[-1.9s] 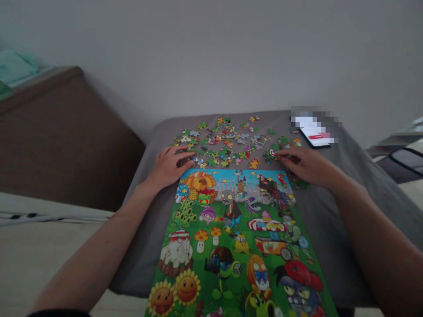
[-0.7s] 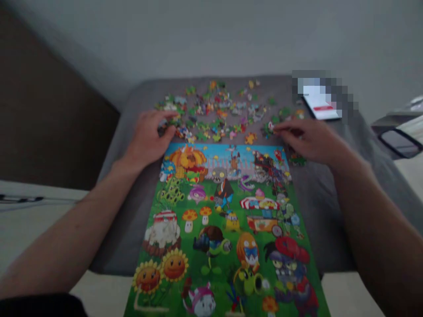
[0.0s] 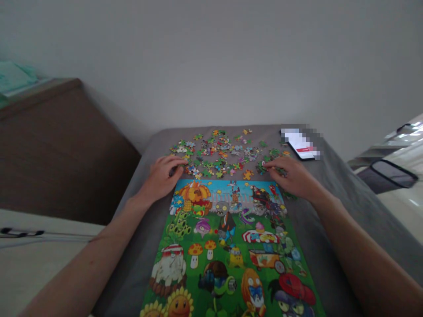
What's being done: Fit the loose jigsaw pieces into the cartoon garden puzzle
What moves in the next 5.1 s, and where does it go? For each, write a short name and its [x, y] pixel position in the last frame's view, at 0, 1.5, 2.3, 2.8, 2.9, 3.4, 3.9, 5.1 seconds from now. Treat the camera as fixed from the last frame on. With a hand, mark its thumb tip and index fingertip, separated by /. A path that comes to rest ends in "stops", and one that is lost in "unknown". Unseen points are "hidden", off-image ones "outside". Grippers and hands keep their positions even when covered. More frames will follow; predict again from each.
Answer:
red and white jigsaw piece: hidden hidden hidden hidden hidden [186, 152] [195, 158] [166, 257]
left hand: [182, 167]/[187, 164] [217, 171]/[212, 156] [183, 156]/[183, 148] [189, 152]/[189, 144] [196, 152]/[196, 147] [194, 153]/[199, 152] [203, 162]/[202, 155] [166, 281]/[197, 259]

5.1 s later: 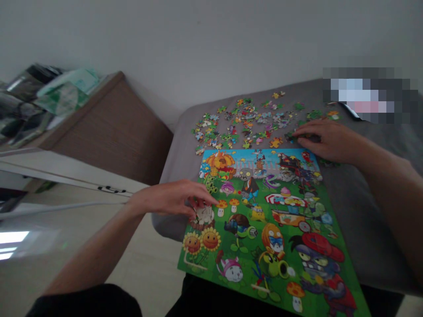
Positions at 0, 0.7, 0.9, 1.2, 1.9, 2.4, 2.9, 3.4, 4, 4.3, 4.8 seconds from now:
red and white jigsaw piece: [196, 203] [192, 203] [198, 204] [217, 204] [213, 204] [210, 203] [211, 202] [209, 203] [203, 203] stops
left hand: [198, 219]/[220, 208] [193, 211]/[215, 208] [201, 211]/[221, 212] [215, 206]/[220, 214] [223, 206]/[226, 210] [224, 201]/[216, 201] [222, 198]/[214, 196] [224, 203]/[212, 194] [215, 203]/[203, 190] [215, 153]/[207, 154] [204, 130]/[206, 131]

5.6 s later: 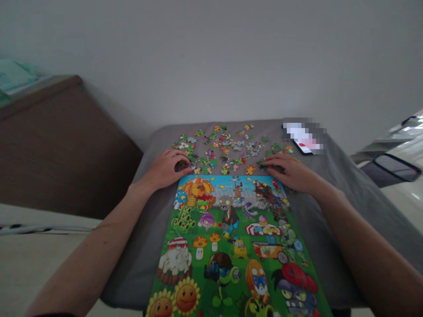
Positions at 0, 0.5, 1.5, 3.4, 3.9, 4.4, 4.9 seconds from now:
dark green jigsaw piece: hidden [225, 165] [273, 304] hidden hidden hidden hidden
left hand: [193, 169]/[189, 166] [224, 169]/[223, 162] [273, 314]/[277, 313] unknown
right hand: [268, 169]/[260, 167] [267, 168]/[259, 164] [269, 166]/[260, 164] [252, 170]/[248, 167] [254, 172]/[246, 169] [253, 171]/[252, 171] [257, 166]/[250, 164]

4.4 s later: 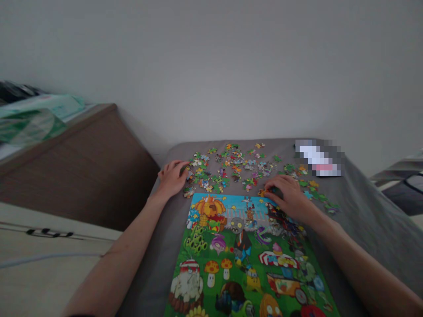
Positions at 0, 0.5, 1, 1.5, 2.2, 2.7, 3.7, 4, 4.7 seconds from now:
green patterned jigsaw piece: hidden [195, 164] [190, 164] [190, 166] [178, 157] [207, 278] [201, 283] [202, 290] [200, 290]
left hand: [186, 169]/[189, 164] [198, 163]/[199, 159] [196, 163]/[193, 157] [196, 164]/[193, 158] [185, 153]/[185, 154] [215, 281]/[222, 273] [217, 298]/[216, 267] [220, 314]/[213, 279] [221, 316]/[211, 276]

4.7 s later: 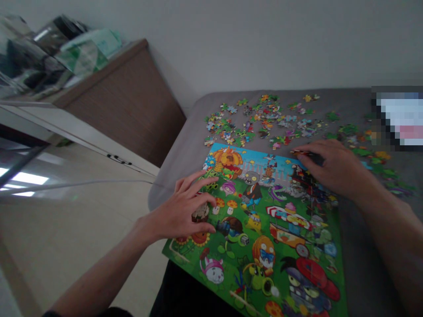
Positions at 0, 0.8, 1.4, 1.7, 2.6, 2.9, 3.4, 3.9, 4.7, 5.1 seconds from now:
green and yellow jigsaw piece: hidden hidden hidden hidden [207, 127] [207, 127] [210, 124] [204, 118] [265, 233] [256, 256]
left hand: [216, 232]/[214, 207] [218, 231]/[214, 208] [207, 150]/[207, 144] [205, 120]/[211, 115] [208, 124]/[208, 127] [206, 126]/[206, 128] [214, 126]/[215, 124] [205, 123]/[209, 115] [260, 228]/[263, 234] [252, 253]/[259, 264]

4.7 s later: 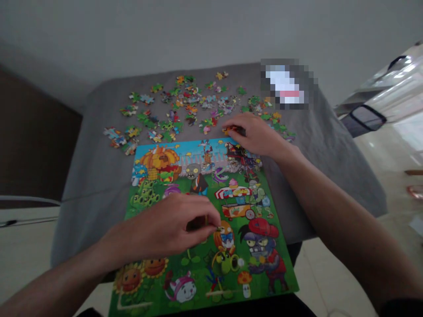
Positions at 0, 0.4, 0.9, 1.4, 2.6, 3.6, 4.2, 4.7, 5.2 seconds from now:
green and yellow jigsaw piece: [217, 228] [218, 252] [222, 257] [225, 253] hidden hidden hidden hidden hidden
blue patterned jigsaw piece: hidden hidden hidden hidden hidden hidden [261, 124] [260, 116] [242, 121]
left hand: [214, 224]/[217, 228] [214, 251]/[223, 257] [222, 253]/[222, 252] [230, 246]/[223, 248] [144, 142]/[142, 128] [199, 123]/[203, 111] [198, 120]/[207, 111] [194, 117]/[202, 111] [199, 125]/[202, 113]
right hand: [229, 132]/[219, 131] [230, 131]/[219, 130] [230, 132]/[220, 130] [230, 130]/[219, 129] [225, 134]/[216, 136] [248, 111]/[234, 110] [261, 130]/[258, 120] [257, 118]/[258, 118] [238, 124]/[244, 126]

